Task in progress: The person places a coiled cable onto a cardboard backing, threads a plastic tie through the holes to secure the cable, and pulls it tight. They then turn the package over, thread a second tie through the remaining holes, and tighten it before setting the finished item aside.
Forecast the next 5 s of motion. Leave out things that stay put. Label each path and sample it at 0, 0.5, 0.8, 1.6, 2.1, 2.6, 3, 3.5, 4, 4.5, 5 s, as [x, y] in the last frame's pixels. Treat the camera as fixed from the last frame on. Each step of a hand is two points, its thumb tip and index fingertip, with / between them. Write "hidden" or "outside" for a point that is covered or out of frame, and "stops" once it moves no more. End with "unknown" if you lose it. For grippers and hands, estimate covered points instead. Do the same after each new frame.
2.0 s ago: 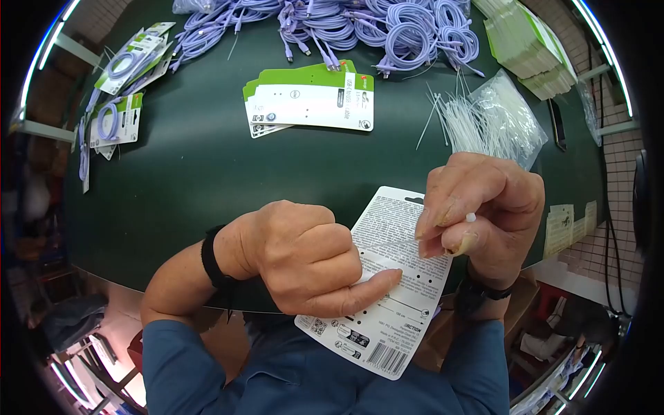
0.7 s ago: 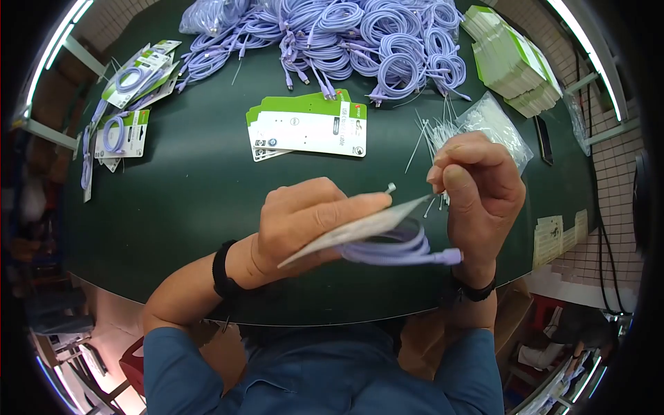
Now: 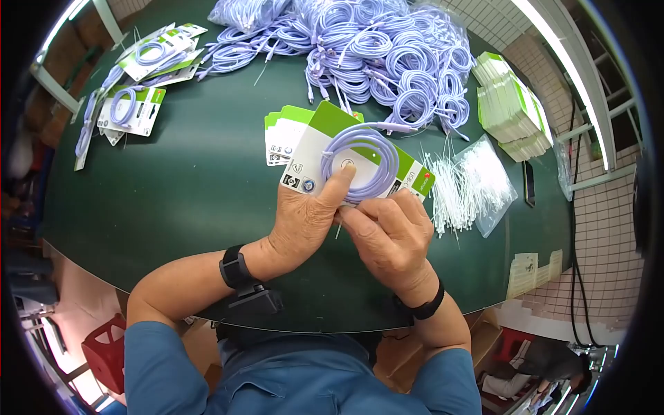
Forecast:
green and white backing card: [353, 164] [352, 164] [356, 168] [367, 168] [368, 158] [367, 155] [366, 155] [375, 171] [372, 170] [370, 165] [369, 163]
coiled purple cable: [359, 163] [360, 165] [362, 166] [375, 172] [376, 162] [372, 158] [370, 159] [381, 171] stops
white zip tie: [338, 228] [336, 236] [343, 230] [345, 222] [344, 231] [341, 234] [341, 234] [387, 189] [386, 186] [363, 221] [363, 223]
left hand: [348, 162]/[343, 147] [351, 168]/[346, 153] [351, 175]/[349, 162] [355, 179]/[356, 166] [353, 170]/[351, 147] [352, 162]/[352, 144] [350, 164]/[351, 148] [363, 181]/[364, 162] [366, 183]/[368, 168] [361, 179]/[361, 159] [361, 181]/[362, 165]
right hand: [350, 219]/[345, 211] [344, 230]/[339, 222] [351, 213]/[350, 205] [357, 211]/[360, 204] [348, 215]/[354, 210] [340, 233]/[346, 228] [338, 234]/[344, 231] [380, 194]/[394, 189] [380, 197]/[383, 185] [375, 229]/[374, 217] [374, 216]/[373, 212]

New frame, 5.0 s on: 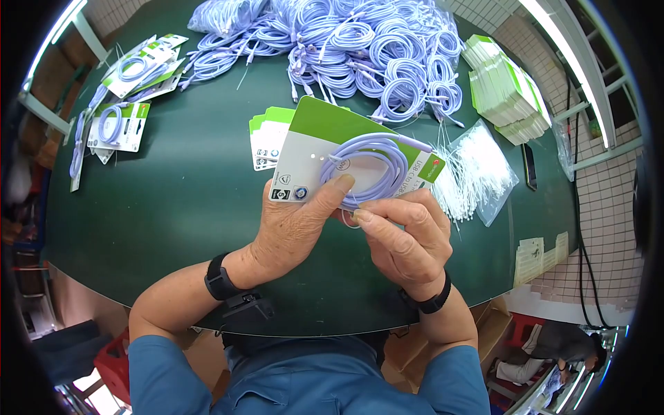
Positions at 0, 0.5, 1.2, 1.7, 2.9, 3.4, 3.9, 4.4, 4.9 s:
green and white backing card: [353, 161] [353, 162] [350, 161] [352, 164] [371, 184] [377, 203] [379, 205] [367, 200] [363, 198]
coiled purple cable: [363, 169] [364, 170] [363, 169] [366, 170] [370, 192] [378, 212] [384, 214] [373, 208] [362, 205]
white zip tie: [351, 225] [354, 221] [354, 221] [351, 218] [339, 222] [341, 237] hidden hidden hidden
left hand: [345, 180]/[346, 163] [346, 181]/[348, 163] [347, 181]/[349, 163] [349, 191]/[353, 179] [347, 198]/[349, 161] [358, 215]/[359, 176] [366, 216]/[366, 184] [360, 216]/[356, 189] [355, 212]/[353, 186]
right hand: [363, 215]/[359, 213] [363, 210]/[366, 206] [365, 204]/[370, 204] [356, 206]/[362, 201] [423, 155]/[415, 145] [394, 205]/[363, 188] [370, 229]/[367, 181] [360, 184]/[372, 176] [390, 169]/[390, 174]

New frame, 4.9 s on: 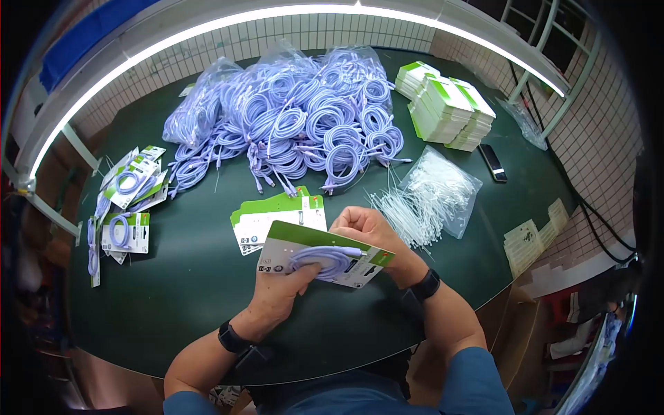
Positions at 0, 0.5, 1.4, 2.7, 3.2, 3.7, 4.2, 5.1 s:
green and white backing card: [322, 256] [310, 239] [316, 257] [311, 259] [326, 267] [326, 264] [326, 264] [341, 277]
coiled purple cable: [323, 261] [309, 242] [312, 258] [311, 263] [314, 270] [312, 269] [313, 270] [327, 281]
white zip tie: hidden hidden hidden hidden [307, 248] [306, 247] [305, 247] [322, 256]
white zip tie: hidden hidden hidden hidden hidden [367, 198] [354, 209] [343, 227]
left hand: [318, 269]/[313, 249] [298, 253]/[286, 228] [298, 255]/[307, 226] [294, 259]/[299, 252] [295, 269]/[299, 262] [296, 270]/[298, 264] [296, 268]/[297, 265] [310, 281]/[311, 278]
right hand: [336, 228]/[339, 231] [341, 232]/[337, 222] [325, 256]/[327, 244] [324, 257]/[329, 252] [366, 211]/[370, 207] [372, 214]/[376, 205] [359, 216]/[369, 218] [340, 231]/[342, 236]

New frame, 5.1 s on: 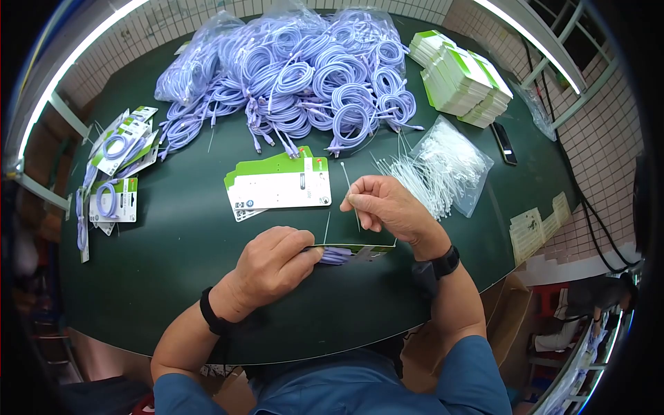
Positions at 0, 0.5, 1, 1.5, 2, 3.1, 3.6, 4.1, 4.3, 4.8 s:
green and white backing card: [348, 252] [350, 251] [350, 248] [350, 249] [349, 250] [350, 252] [350, 256] [328, 250] [326, 260] [325, 262]
white zip tie: [351, 194] [339, 192] [333, 198] [329, 205] [328, 207] [330, 248] [330, 243] [322, 217] [324, 231] [315, 231]
left hand: [312, 255]/[314, 253] [313, 255]/[316, 252] [310, 252]/[316, 246] [310, 251]/[315, 248] [310, 251]/[316, 248] [312, 253]/[318, 251] [317, 257]/[318, 257] [304, 245]/[307, 234] stops
right hand: [348, 199]/[349, 204] [341, 198]/[343, 205] [332, 195]/[330, 197] [326, 205]/[324, 205] [324, 209]/[324, 209] [327, 231]/[328, 237] [325, 224]/[323, 228] [345, 214]/[344, 203] [326, 236]/[326, 227] [318, 227]/[321, 223]

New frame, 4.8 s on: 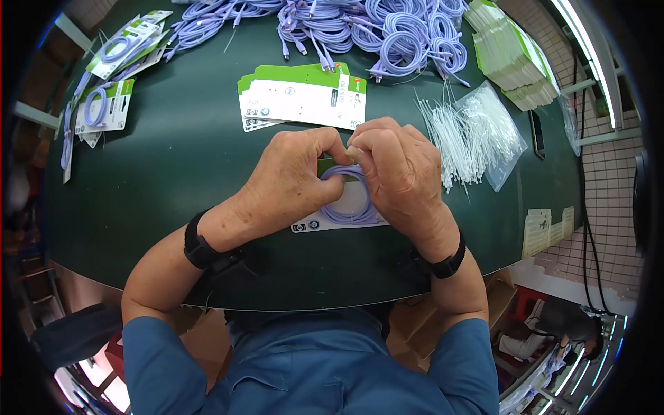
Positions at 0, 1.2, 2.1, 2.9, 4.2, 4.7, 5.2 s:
green and white backing card: [351, 197] [352, 207] [349, 202] [341, 192] [345, 190] [362, 184] [367, 200]
white zip tie: [350, 155] [348, 142] [355, 186] [353, 175] [344, 164] [338, 156] [363, 155]
left hand: [334, 178]/[338, 164] [341, 184]/[344, 170] [340, 181]/[359, 162] [327, 174]/[349, 155] [325, 171]/[350, 151] [324, 158]/[352, 141] [334, 184]/[362, 168]
right hand: [354, 151]/[361, 146] [358, 150]/[352, 138] [366, 190]/[355, 177] [355, 195]/[358, 211] [385, 166]/[382, 165] [371, 188]/[359, 149] [366, 156]/[377, 151]

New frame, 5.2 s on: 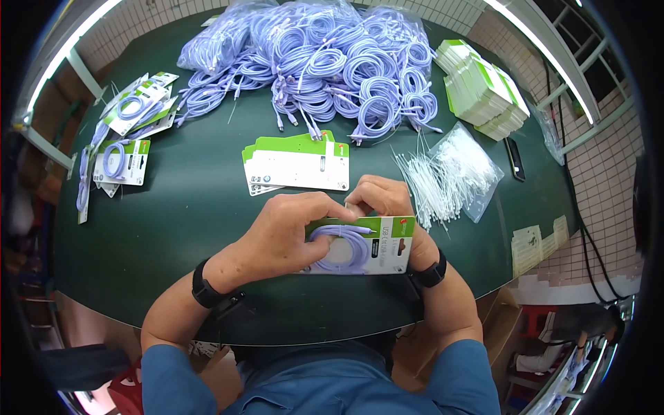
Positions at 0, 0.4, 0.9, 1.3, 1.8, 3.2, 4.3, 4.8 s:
green and white backing card: [351, 246] [355, 248] [352, 230] [336, 177] [336, 192] [341, 195] [337, 201] [335, 196]
coiled purple cable: [338, 249] [345, 250] [347, 236] [327, 193] [334, 210] stops
white zip tie: hidden [346, 214] [332, 198] hidden hidden hidden hidden hidden
left hand: [324, 236]/[344, 221] [335, 249]/[351, 235] [331, 233]/[345, 215] [312, 189]/[310, 141] [331, 202]/[343, 171] [333, 197]/[331, 181] [337, 200]/[334, 187] [345, 205]/[342, 190]
right hand: [349, 211]/[357, 207] [355, 208]/[359, 210] [357, 193]/[355, 192] [371, 179]/[355, 160] [359, 192]/[342, 168] [361, 185]/[351, 171] [355, 189]/[342, 172] [358, 186]/[340, 169]

